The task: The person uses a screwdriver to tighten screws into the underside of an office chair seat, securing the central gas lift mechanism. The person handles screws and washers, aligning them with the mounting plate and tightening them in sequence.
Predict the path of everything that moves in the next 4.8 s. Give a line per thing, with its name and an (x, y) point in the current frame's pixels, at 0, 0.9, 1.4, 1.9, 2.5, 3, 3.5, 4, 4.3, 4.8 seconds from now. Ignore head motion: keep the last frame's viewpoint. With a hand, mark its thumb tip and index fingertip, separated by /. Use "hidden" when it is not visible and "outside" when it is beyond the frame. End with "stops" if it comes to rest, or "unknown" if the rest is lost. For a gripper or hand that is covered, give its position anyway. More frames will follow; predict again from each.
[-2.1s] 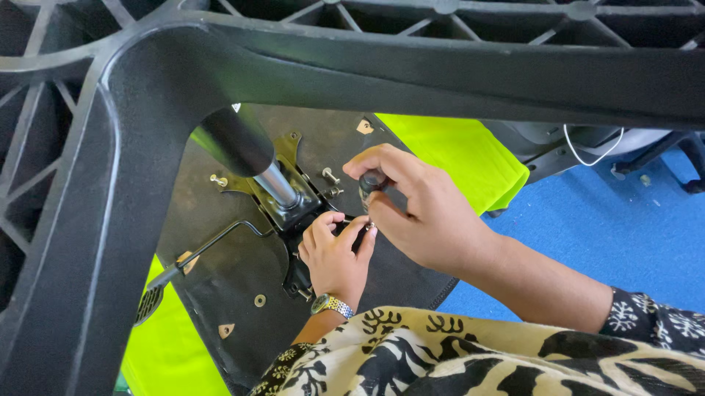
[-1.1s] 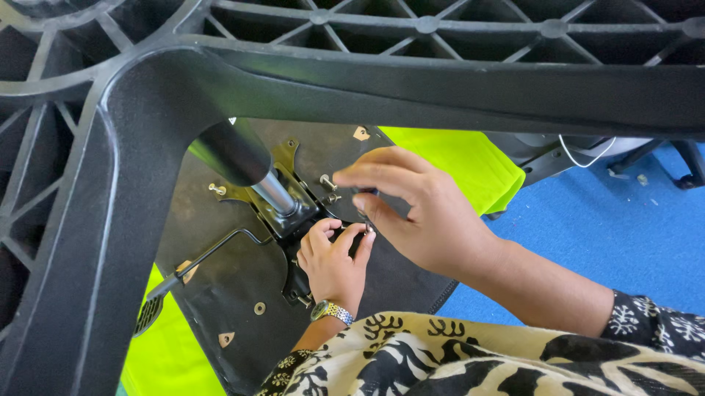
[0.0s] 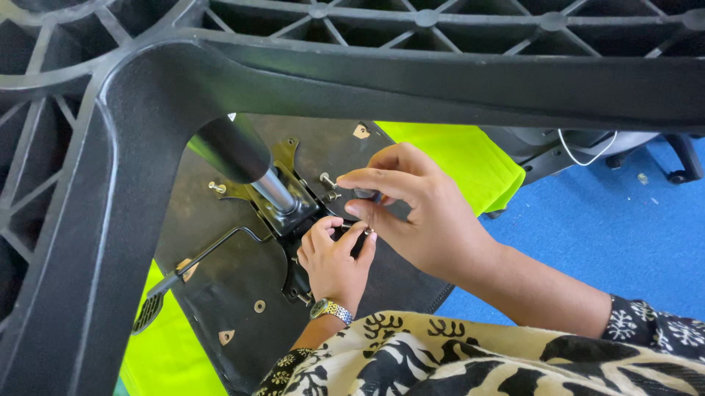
black-handled screwdriver: (367, 195) (359, 197) (373, 196) (403, 200) (407, 167) (421, 142) (449, 138) (450, 159) (450, 150) (433, 159)
silver screw: (368, 231) (369, 232) (371, 231) (360, 235) (346, 229) (347, 224) hidden hidden hidden (350, 232)
black star-shaped chair base: (136, 77) (136, 77) (136, 77) (136, 77) (146, 72) (154, 61) (145, 117) outside stops
left hand: (371, 238)/(363, 228) (373, 241)/(364, 232) (374, 241)/(363, 230) (366, 238)/(360, 233) (349, 236)/(344, 221) (352, 240)/(345, 225) (359, 240)/(344, 222) (375, 241)/(372, 225) (391, 238)/(373, 208) (420, 228)/(402, 201)
right hand: (355, 213)/(342, 184) (363, 204)/(336, 179) (362, 207)/(356, 186) (399, 203)/(400, 173) (417, 155)/(415, 124) (423, 132)/(425, 74) (444, 135)/(447, 71) (453, 150)/(445, 118) (448, 144)/(449, 109) (426, 160)/(412, 139)

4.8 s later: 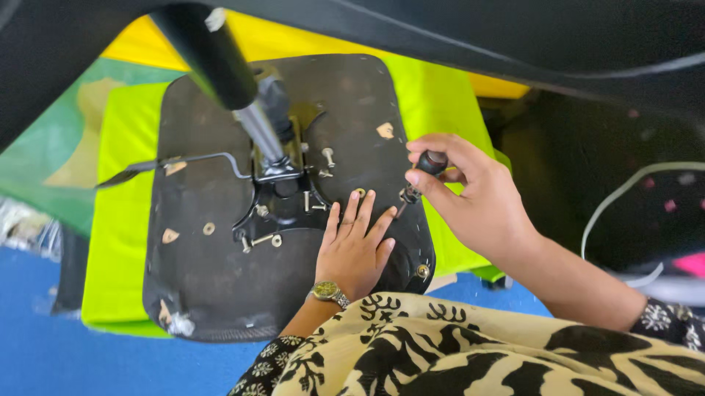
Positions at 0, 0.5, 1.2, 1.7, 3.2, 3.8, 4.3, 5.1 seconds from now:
black-handled screwdriver: (419, 181) (427, 186) (471, 218) (472, 233) (473, 242) (474, 238) (474, 248) (470, 260)
left hand: (390, 243)/(390, 209) (426, 266)/(387, 211) (427, 267)/(417, 266) (433, 272)/(420, 263) (428, 270)/(417, 261) (429, 270)/(421, 262) (430, 268)/(422, 261) (428, 274)/(416, 253)
right hand: (411, 178)/(412, 151) (422, 187)/(422, 159) (465, 228)/(467, 191) (466, 240)/(465, 208) (468, 253)/(464, 235) (467, 247)/(466, 228) (467, 265)/(461, 250) (475, 281)/(444, 265)

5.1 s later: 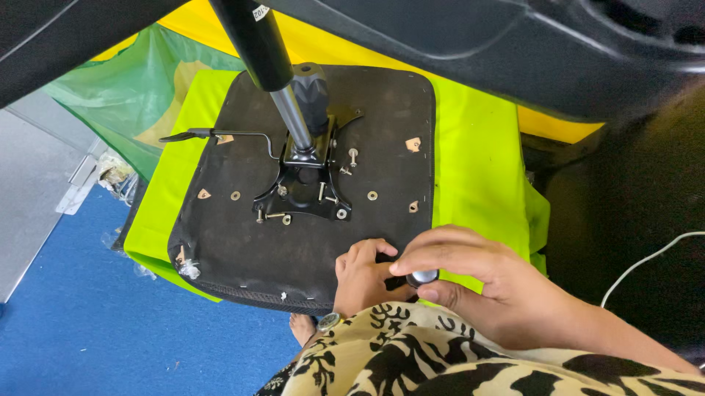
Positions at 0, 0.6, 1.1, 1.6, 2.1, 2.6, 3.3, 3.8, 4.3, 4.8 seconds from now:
black-handled screwdriver: (423, 276) (416, 260) (420, 257) (420, 252) (413, 257) (410, 257) (401, 252) (402, 258) (401, 267) (416, 268)
black star-shaped chair base: (540, 49) (540, 49) (540, 49) (540, 49) (540, 49) (540, 49) (506, 44) (461, 7) (478, 4) (478, 4)
left hand: (412, 294)/(406, 270) (415, 289)/(406, 274) (414, 287)/(407, 270) (416, 291)/(411, 276) (414, 285)/(405, 272) (412, 285)/(409, 280) (422, 283)/(420, 279) (422, 288)/(420, 284) (418, 295)/(416, 281) (417, 292)/(417, 266)
right hand: (423, 297)/(397, 273) (416, 276)/(392, 259) (407, 276)/(396, 256) (436, 263)/(403, 246) (414, 269)/(391, 251) (420, 273)/(389, 251) (480, 146)/(451, 113) (558, 86)/(505, 93) (393, 287)/(381, 263) (394, 290)/(393, 271)

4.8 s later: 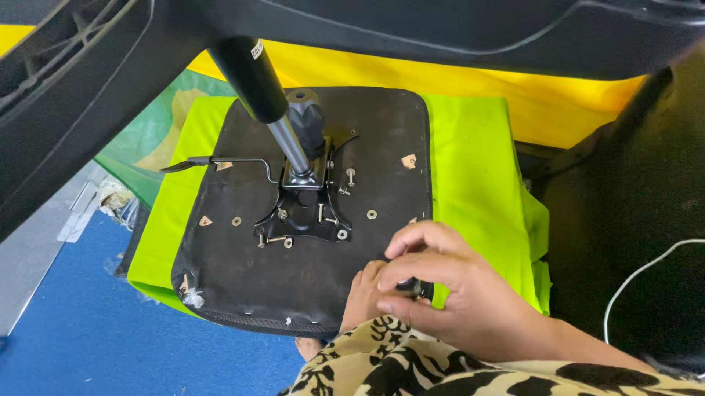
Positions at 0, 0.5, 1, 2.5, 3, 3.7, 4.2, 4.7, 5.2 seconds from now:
black-handled screwdriver: (409, 286) (407, 287) (405, 286) (402, 271) (411, 265) (406, 273) (410, 277) (410, 277) (413, 271)
left hand: (420, 304)/(417, 278) (416, 302)/(404, 272) (406, 299)/(402, 275) (416, 306)/(409, 296) (421, 311)/(401, 289) (409, 304)/(408, 281) (412, 295)/(406, 278) (414, 301)/(403, 280) (415, 307)/(408, 290)
right hand: (389, 310)/(385, 291) (396, 303)/(385, 285) (398, 301)/(379, 282) (403, 287)/(387, 267) (416, 274)/(391, 251) (406, 289)/(393, 265) (399, 293)/(389, 271) (399, 289)/(387, 267) (401, 286)/(393, 264)

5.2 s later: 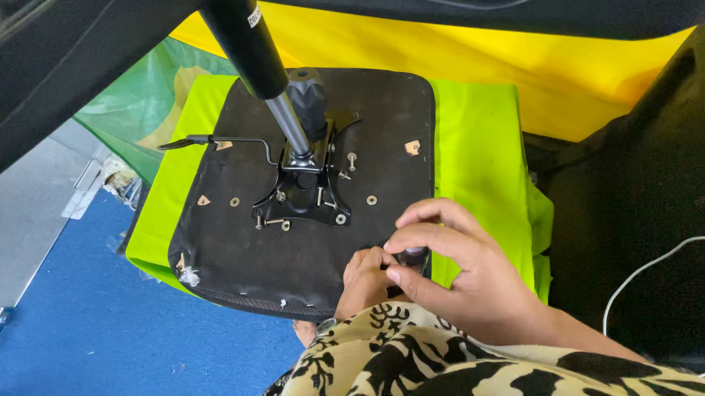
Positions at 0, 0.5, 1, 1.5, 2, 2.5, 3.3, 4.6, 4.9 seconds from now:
left hand: (413, 296)/(407, 279) (412, 288)/(402, 263) (411, 274)/(401, 261) (414, 295)/(403, 266) (414, 290)/(403, 275) (409, 292)/(404, 277) (413, 290)/(399, 282) (411, 296)/(402, 275) (412, 285)/(402, 267)
right hand: (400, 272)/(394, 250) (397, 277)/(390, 255) (396, 272)/(388, 256) (400, 270)/(399, 254) (404, 267)/(400, 243) (404, 271)/(401, 246) (419, 266)/(402, 238) (412, 265)/(392, 234) (400, 267)/(399, 253)

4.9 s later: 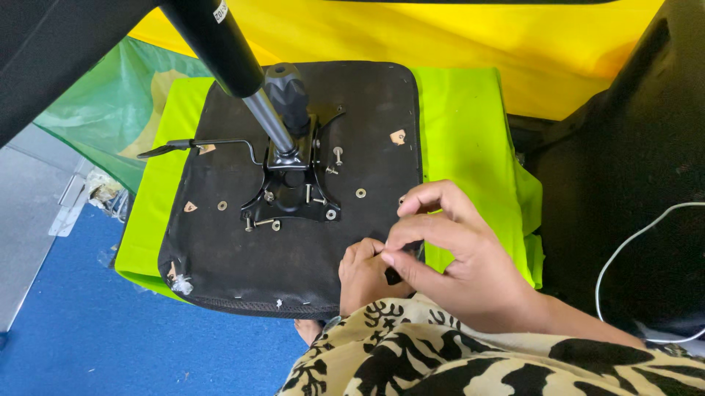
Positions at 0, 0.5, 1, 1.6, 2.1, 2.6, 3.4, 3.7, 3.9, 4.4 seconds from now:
black-handled screwdriver: (409, 245) (408, 233) (399, 236) (404, 249) (403, 251) (403, 259) (405, 250) (401, 263) (397, 257) (397, 265)
left hand: (409, 276)/(398, 259) (412, 281)/(398, 259) (411, 284)/(399, 256) (412, 283)/(399, 259) (410, 281)/(396, 264) (408, 274)/(399, 255) (409, 287)/(399, 274) (405, 267)/(397, 253) (410, 280)/(407, 265) (413, 266)/(399, 242)
right hand: (391, 260)/(389, 246) (393, 257)/(388, 241) (390, 263)/(381, 243) (394, 260)/(380, 247) (395, 268)/(376, 238) (390, 274)/(372, 249) (401, 273)/(384, 239) (382, 278)/(375, 254) (397, 279)/(375, 247) (391, 282)/(372, 257)

